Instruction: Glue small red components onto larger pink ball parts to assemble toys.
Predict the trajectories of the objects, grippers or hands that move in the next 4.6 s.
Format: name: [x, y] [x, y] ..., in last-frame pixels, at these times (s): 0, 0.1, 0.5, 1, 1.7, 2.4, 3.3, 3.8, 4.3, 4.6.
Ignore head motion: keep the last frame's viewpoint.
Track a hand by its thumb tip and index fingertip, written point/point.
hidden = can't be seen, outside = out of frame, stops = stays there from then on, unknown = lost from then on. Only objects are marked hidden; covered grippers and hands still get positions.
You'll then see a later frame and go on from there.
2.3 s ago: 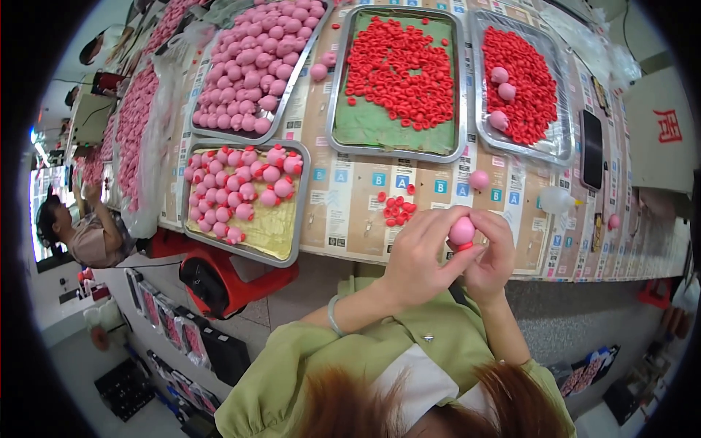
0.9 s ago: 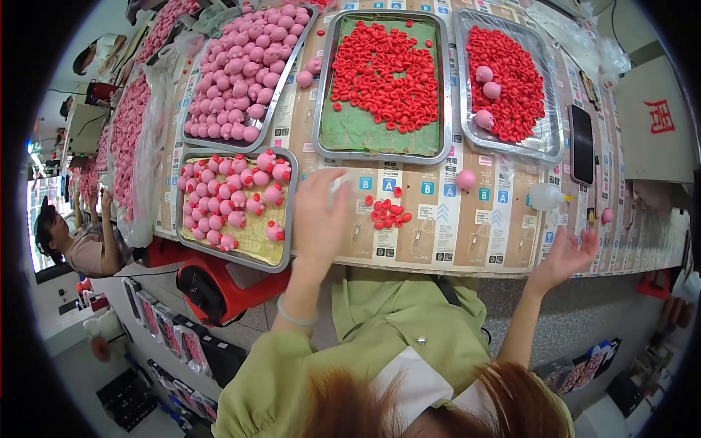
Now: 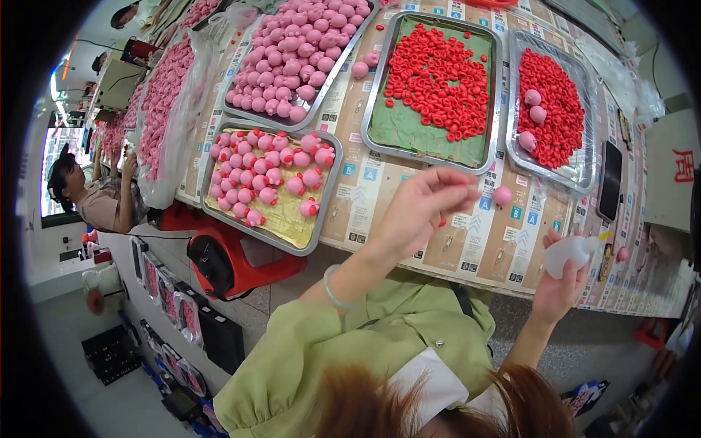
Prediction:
white glue bottle: [570, 254] [558, 252] [538, 256] [548, 258] [536, 256] [577, 233] stops
pink ball part: [502, 196] [502, 196] [502, 196] [502, 196] [502, 196] [502, 196] [495, 232] [490, 235] [490, 238] [494, 255]
small red cap: hidden hidden [458, 215] [462, 219] [461, 218] [451, 212] [462, 214] [478, 226] [478, 231] [486, 264]
left hand: [457, 182]/[466, 176] [456, 205]/[468, 197] [445, 212]/[460, 199] [449, 215]/[462, 207] [447, 216]/[459, 207] [437, 213]/[449, 200] [452, 220]/[461, 205] [471, 236]/[475, 218] [472, 243]/[476, 218] [484, 279]/[493, 237]
right hand: [576, 257]/[584, 232] [565, 262]/[570, 228] [524, 272]/[541, 245] [514, 278]/[550, 254] [508, 271]/[538, 251] [574, 238]/[587, 232] [517, 222]/[498, 208] [482, 252]/[497, 222] [483, 253]/[495, 228] [484, 261]/[499, 249]

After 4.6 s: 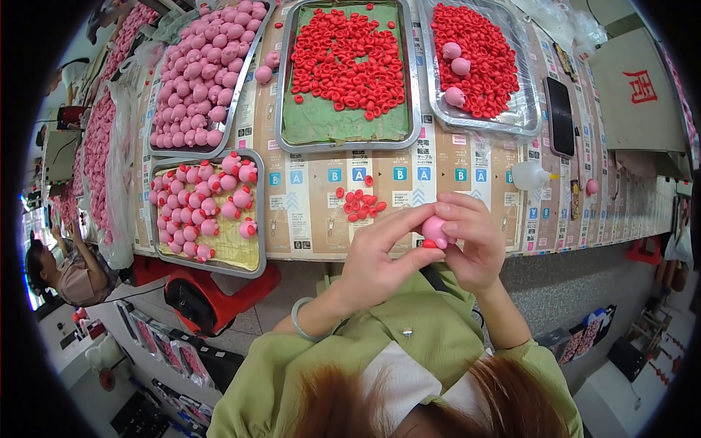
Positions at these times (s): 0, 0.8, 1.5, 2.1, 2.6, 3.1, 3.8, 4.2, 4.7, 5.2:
white glue bottle: [530, 175] [530, 175] [536, 172] [497, 217] [484, 219] [482, 222] [534, 180] stops
pink ball part: [437, 231] [450, 195] [443, 172] [443, 172] [443, 172] [443, 172] [443, 172] [443, 172] [456, 184] [436, 206]
small red cap: [429, 244] [443, 191] [434, 168] [434, 168] [434, 168] [434, 168] [434, 168] [434, 168] [462, 172] [443, 194]
small red cap: hidden hidden [377, 176] [399, 196] [400, 200] [398, 198] [394, 194] [397, 194] [403, 198] [418, 208]
left hand: [435, 258]/[434, 210] [402, 214]/[400, 194] [366, 182]/[370, 171] [383, 197]/[396, 182] [385, 200]/[400, 187] [384, 200]/[396, 187] [378, 194]/[390, 179] [386, 200]/[395, 181] [394, 208]/[402, 188] [414, 220]/[415, 198]
right hand: [431, 238]/[441, 224] [446, 212]/[453, 187] [528, 175]/[549, 166] [478, 233]/[503, 203] [463, 233]/[496, 205] [461, 237]/[496, 209] [529, 184]/[541, 175] [472, 196]/[482, 174] [463, 188]/[457, 164] [442, 218]/[442, 184]

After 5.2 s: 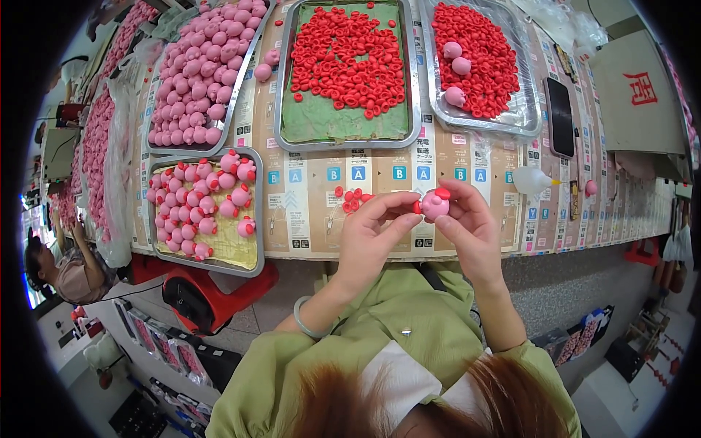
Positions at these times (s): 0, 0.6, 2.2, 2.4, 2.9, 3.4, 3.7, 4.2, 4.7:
white glue bottle: [531, 181] [531, 181] [531, 181] [531, 181] [531, 181] [531, 181] [531, 181] [531, 180] [499, 198]
pink ball part: [435, 206] [436, 213] [433, 224] [434, 228] [425, 226] [249, 195] [241, 205] stops
small red cap: [442, 194] [443, 197] [444, 212] [445, 214] [440, 215] hidden hidden hidden hidden
small red cap: [417, 207] [422, 210] [441, 241] [441, 245] [427, 244] hidden hidden hidden hidden
left hand: [413, 219]/[415, 197] [412, 213]/[422, 194] [444, 248]/[432, 199] [445, 249]/[431, 202] [433, 250]/[423, 202] [257, 201]/[237, 181] [256, 193]/[245, 172] [342, 104]/[335, 101] [367, 177]/[372, 164]
right hand: [441, 217]/[442, 183] [441, 224]/[438, 192] [427, 244]/[436, 200] [429, 244]/[439, 199] [425, 240]/[439, 204] [459, 211]/[467, 183] [491, 206]/[502, 184] [523, 178]/[541, 167] [501, 205]/[501, 180]

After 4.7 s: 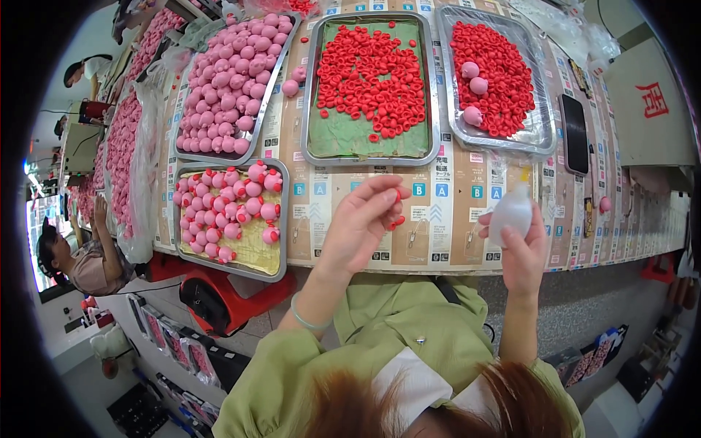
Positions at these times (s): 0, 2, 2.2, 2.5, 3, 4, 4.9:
white glue bottle: [512, 216] [491, 238] [489, 236] [551, 204] stops
pink ball part: [472, 116] [472, 116] [472, 116] [472, 116] [472, 116] [462, 209] [459, 221]
small red cap: [396, 196] [411, 216] [411, 216] [407, 212] [408, 203] [429, 210] [429, 217]
left hand: [388, 193]/[394, 181] [397, 213]/[408, 206] [397, 212]/[406, 207] [392, 211]/[403, 200] [395, 204]/[404, 194] [419, 218]/[425, 201] [418, 224]/[425, 208]
right hand: [514, 222]/[515, 198] [474, 255]/[507, 225] [478, 253]/[509, 225] [548, 212]/[561, 200] [546, 203]/[565, 195] [474, 215]/[459, 188] [465, 234]/[458, 202]

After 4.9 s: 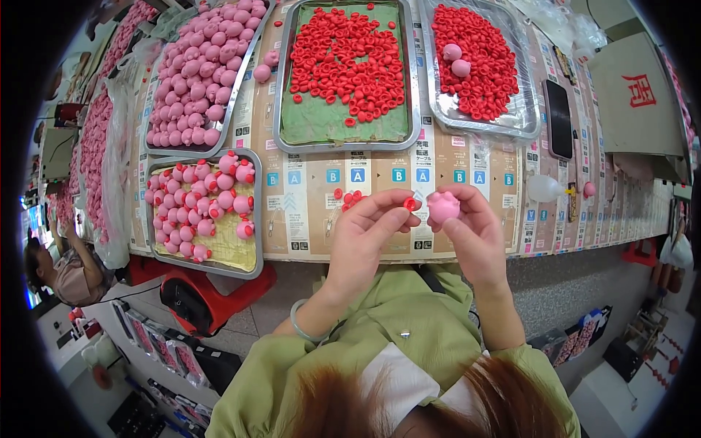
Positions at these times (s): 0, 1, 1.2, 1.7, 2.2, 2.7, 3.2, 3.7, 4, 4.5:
white glue bottle: [544, 188] [544, 188] [544, 188] [544, 188] [544, 188] [544, 188] [544, 188] [544, 188] [544, 188] [519, 208]
pink ball part: [444, 207] [434, 222] [435, 233] [437, 252] [436, 255] [440, 230] [435, 233] [443, 179] [443, 173] [443, 173]
small red cap: [411, 204] [418, 227] [420, 242] [426, 263] [425, 266] [428, 228] [422, 224] [433, 178] stops
small red cap: [337, 194] [337, 194] [337, 194] [337, 194] [337, 194] [337, 194] [337, 194] [338, 191] [336, 184] [399, 201]
left hand: [399, 212]/[406, 194] [420, 233]/[421, 189] [426, 255]/[432, 208] [436, 276]/[437, 227] [433, 282]/[438, 232] [426, 243]/[426, 211] [406, 225]/[417, 214] [338, 198]/[335, 188] [336, 186]/[334, 181] [384, 203]/[399, 187]
right hand: [450, 221]/[441, 187] [431, 239]/[440, 208] [434, 237]/[444, 223] [429, 256]/[450, 251] [432, 260]/[449, 256] [430, 252]/[450, 225] [433, 245]/[441, 218] [448, 184]/[460, 169] [543, 194]/[574, 197] [515, 215]/[522, 188]

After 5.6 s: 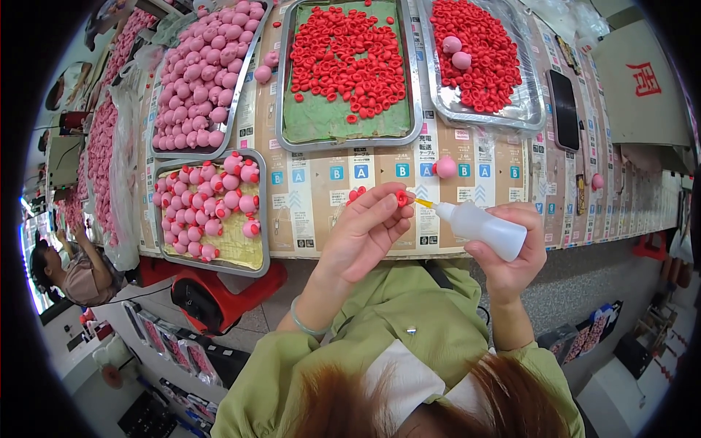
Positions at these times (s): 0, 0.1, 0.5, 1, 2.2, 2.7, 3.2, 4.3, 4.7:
white glue bottle: [485, 228] [484, 228] [516, 217] [543, 172] stops
pink ball part: [446, 168] [446, 168] [446, 168] [446, 168] [435, 204] [441, 209] [441, 218] [436, 215] [426, 218]
small red cap: [435, 169] [435, 169] [435, 169] [435, 169] [444, 194] [448, 196] [441, 202] [438, 205] [434, 203]
small red cap: [401, 198] [400, 198] [399, 195] [391, 187] [419, 203] [426, 209] [428, 226] [435, 228] [438, 229]
left hand: [386, 199]/[399, 185] [386, 199]/[398, 185] [386, 197]/[396, 183] [381, 196]/[388, 175] [416, 214]/[418, 194] [421, 221]/[426, 201] [418, 214]/[448, 205] [432, 227]/[443, 192] [442, 242]/[421, 198]
right hand: [461, 246]/[497, 215] [460, 246]/[497, 216] [496, 231]/[524, 208] [547, 182]/[567, 175] [440, 217]/[442, 185] [447, 221]/[446, 188] [434, 238]/[437, 197] [436, 229]/[442, 191] [426, 236]/[431, 193]

